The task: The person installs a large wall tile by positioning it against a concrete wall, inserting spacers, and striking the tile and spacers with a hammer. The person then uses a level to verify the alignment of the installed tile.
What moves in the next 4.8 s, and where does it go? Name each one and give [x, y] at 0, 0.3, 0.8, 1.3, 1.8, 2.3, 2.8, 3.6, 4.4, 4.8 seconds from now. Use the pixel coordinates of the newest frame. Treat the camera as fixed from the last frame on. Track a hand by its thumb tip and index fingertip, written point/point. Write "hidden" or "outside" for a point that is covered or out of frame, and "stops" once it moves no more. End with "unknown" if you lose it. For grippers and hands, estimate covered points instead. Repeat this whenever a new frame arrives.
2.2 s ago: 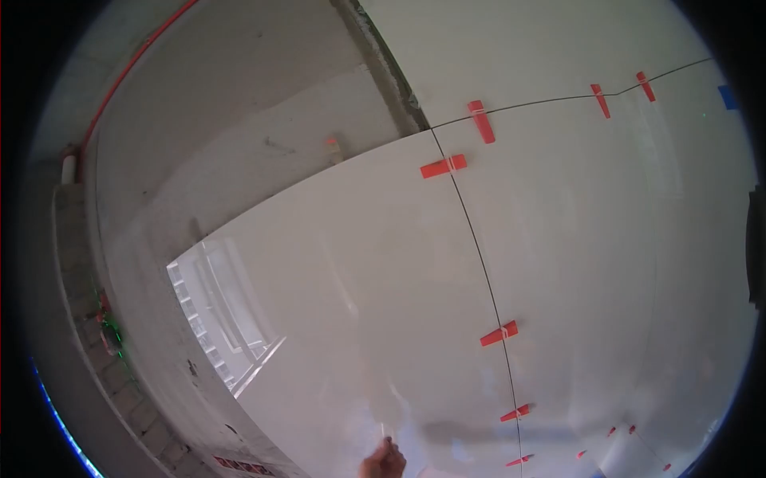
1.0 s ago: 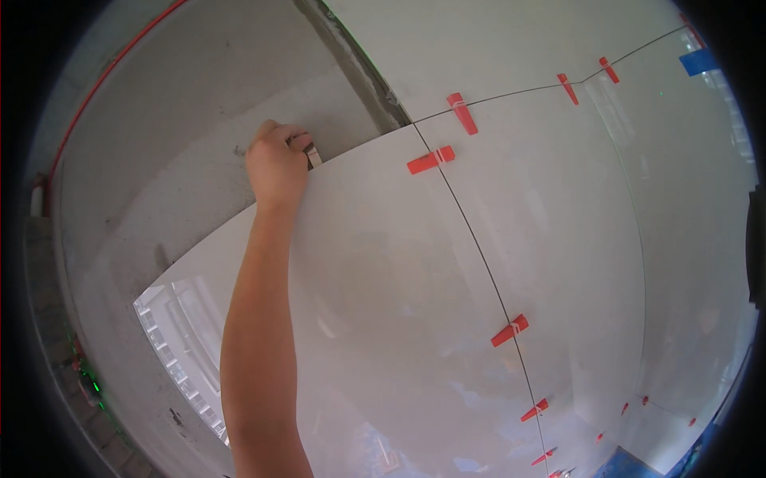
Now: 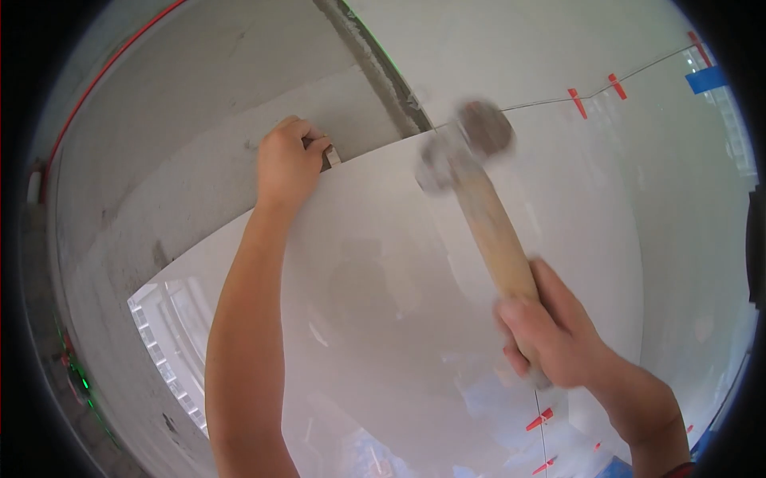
small sledgehammer with wooden handle: [485, 209] [395, 141] [374, 137] [370, 132] [364, 143] [377, 130] [386, 98] [359, 128] [361, 140] [410, 109]
left hand: [322, 142]/[317, 143] [333, 139]/[325, 140] [332, 137]/[325, 136] [337, 136]/[328, 135] [333, 137]/[324, 137] [336, 138]/[327, 137] [312, 143]/[306, 143] [279, 249]/[274, 255] stops
right hand: [509, 300]/[507, 308] [415, 198]/[426, 220] [382, 175]/[398, 212] [380, 168]/[398, 198] [372, 177]/[396, 217] [381, 175]/[394, 213] [389, 142]/[394, 190] [354, 150]/[369, 201] [357, 142]/[371, 197] [377, 159]/[385, 201]

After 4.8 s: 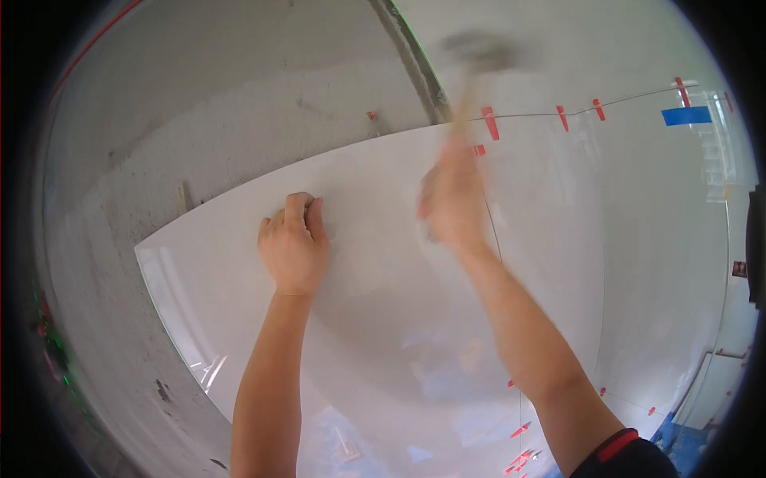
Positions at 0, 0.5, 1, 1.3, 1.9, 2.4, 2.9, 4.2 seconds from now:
small sledgehammer with wooden handle: [464, 105] [428, 95] [455, 57] [405, 98] [449, 25] [438, 115] [446, 97] [469, 94]
left hand: [313, 200]/[310, 206] [322, 197]/[318, 202] [314, 204]/[310, 209] [322, 199]/[317, 207] [320, 201]/[313, 206] [325, 196]/[315, 204] stops
right hand: [444, 133]/[426, 166] [425, 113]/[420, 161] [458, 64]/[440, 124] [406, 117]/[409, 172] [449, 40]/[440, 111] [440, 137]/[432, 174] [435, 128]/[427, 157] [406, 90]/[405, 90]

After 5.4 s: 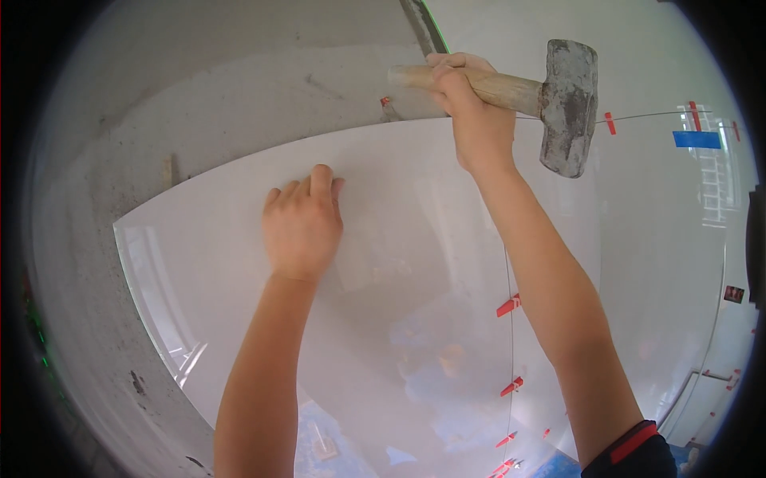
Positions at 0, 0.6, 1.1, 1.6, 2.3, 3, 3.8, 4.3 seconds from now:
small sledgehammer with wooden handle: [521, 94] [497, 110] hidden hidden hidden hidden hidden hidden
left hand: [333, 180]/[323, 189] [335, 181]/[324, 189] [358, 471]/[366, 476] outside [104, 215]/[109, 212] [178, 199]/[174, 182] [174, 193]/[169, 176] [171, 150]/[172, 143]
right hand: [439, 76]/[435, 74] [435, 91]/[431, 88] [528, 456]/[532, 455] outside outside outside outside outside

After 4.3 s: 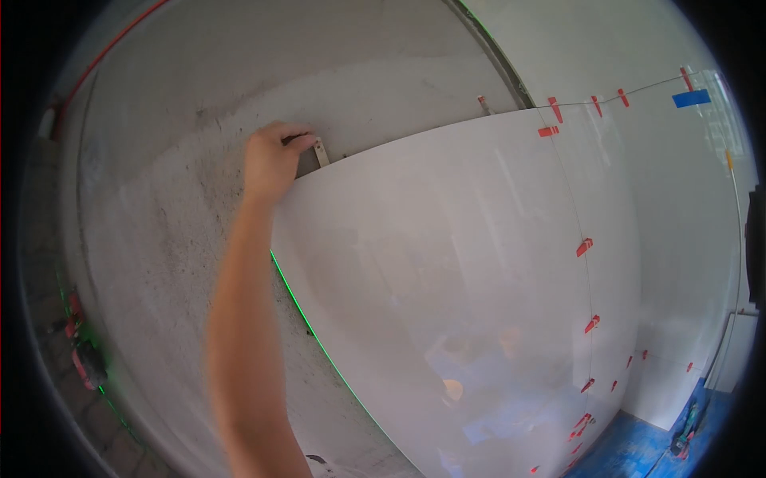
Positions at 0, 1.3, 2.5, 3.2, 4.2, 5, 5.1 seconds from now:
small sledgehammer with wooden handle: hidden [366, 138] [350, 143] [358, 128] [346, 151] [361, 102] [380, 94]
left hand: [305, 136]/[302, 131] [312, 139]/[308, 135] [311, 141]/[306, 139] [313, 137]/[299, 138] [261, 154]/[254, 156] [190, 222]/[172, 210] [190, 221]/[173, 209]
right hand: outside [382, 188]/[399, 213] [360, 191]/[383, 211] [361, 170]/[385, 202] [350, 184]/[371, 215] [356, 134]/[370, 178] [366, 122]/[377, 168]

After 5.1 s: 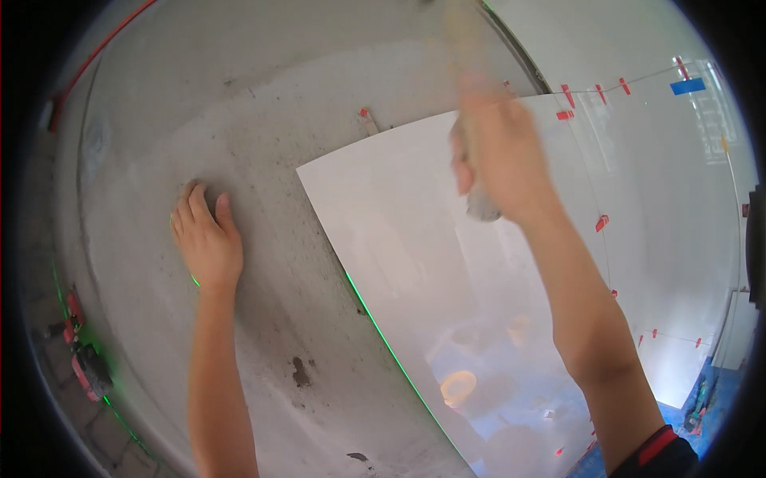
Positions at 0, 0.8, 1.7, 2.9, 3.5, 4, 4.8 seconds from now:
small sledgehammer with wooden handle: [467, 60] [395, 72] [454, 44] [438, 49] [431, 119] [411, 88] [390, 79]
right hand: [459, 80]/[453, 130] [410, 84]/[416, 134] [429, 32]/[440, 94] [437, 42]/[446, 115] [434, 114]/[437, 153] [415, 118]/[430, 153] [396, 95]/[420, 136]

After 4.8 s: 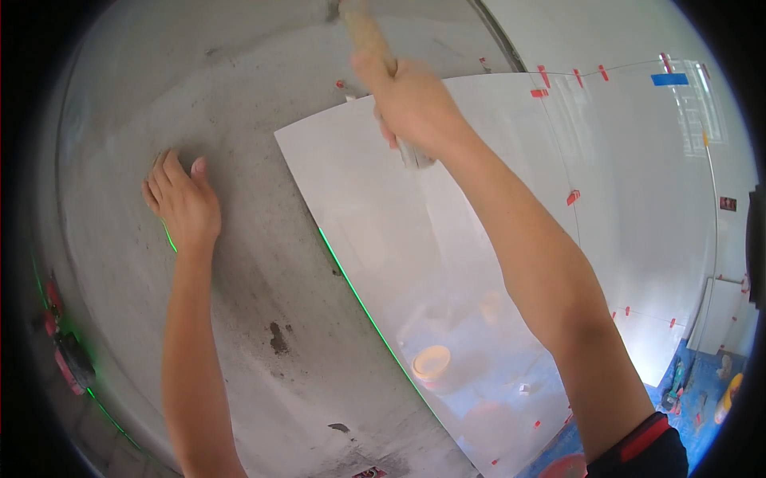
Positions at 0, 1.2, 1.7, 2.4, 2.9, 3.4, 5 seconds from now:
small sledgehammer with wooden handle: [369, 45] hidden [615, 162] [490, 16] [454, 47] [453, 46] [444, 71]
right hand: [373, 60]/[394, 100] [616, 442]/[620, 441] [584, 182]/[582, 181] [414, 10]/[404, 18] [399, 41]/[391, 45] [400, 39]/[393, 44] [386, 64]/[384, 63]

